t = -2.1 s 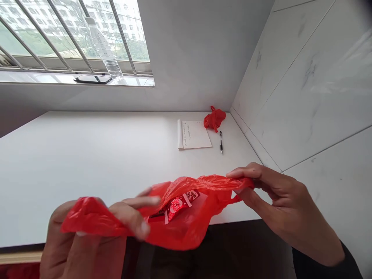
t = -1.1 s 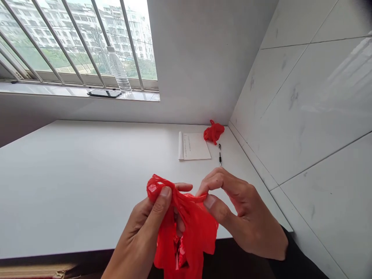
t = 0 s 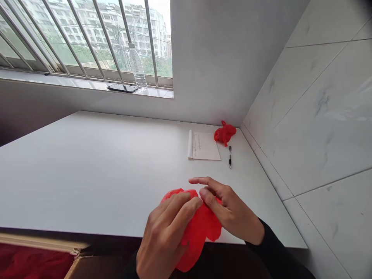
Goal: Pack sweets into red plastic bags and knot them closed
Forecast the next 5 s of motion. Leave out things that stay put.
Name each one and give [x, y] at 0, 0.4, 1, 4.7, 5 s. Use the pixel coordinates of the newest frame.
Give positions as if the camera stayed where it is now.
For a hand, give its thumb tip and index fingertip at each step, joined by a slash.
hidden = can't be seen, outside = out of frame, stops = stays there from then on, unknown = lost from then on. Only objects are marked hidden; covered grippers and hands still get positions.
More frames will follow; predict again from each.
red plastic bag: [196, 226] [199, 235] [196, 234] hidden hidden
red plastic bag: [225, 133] [225, 133] [225, 133] [223, 128] [195, 178]
left hand: [178, 217]/[204, 206] [186, 218]/[201, 209] [177, 216]/[196, 204] unknown
right hand: [201, 191]/[188, 184] [195, 200]/[186, 206] [194, 194]/[185, 195] [216, 128]/[217, 126] [173, 207]/[170, 181]

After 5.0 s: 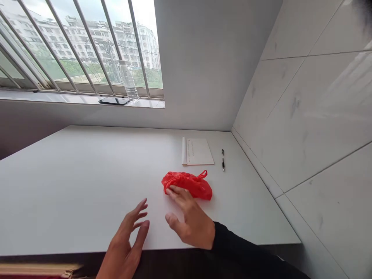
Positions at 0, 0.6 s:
red plastic bag: [188, 185] [176, 206]
left hand: [147, 223]/[145, 202] [146, 212]/[145, 208]
right hand: [168, 217]/[164, 190] [205, 196]/[200, 193]

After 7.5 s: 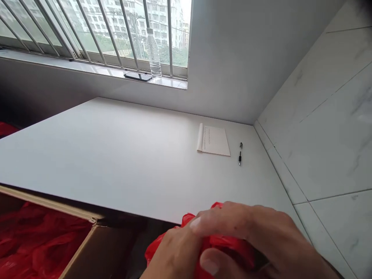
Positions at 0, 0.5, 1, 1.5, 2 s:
red plastic bag: hidden [213, 247] [207, 259] [198, 244] [198, 233]

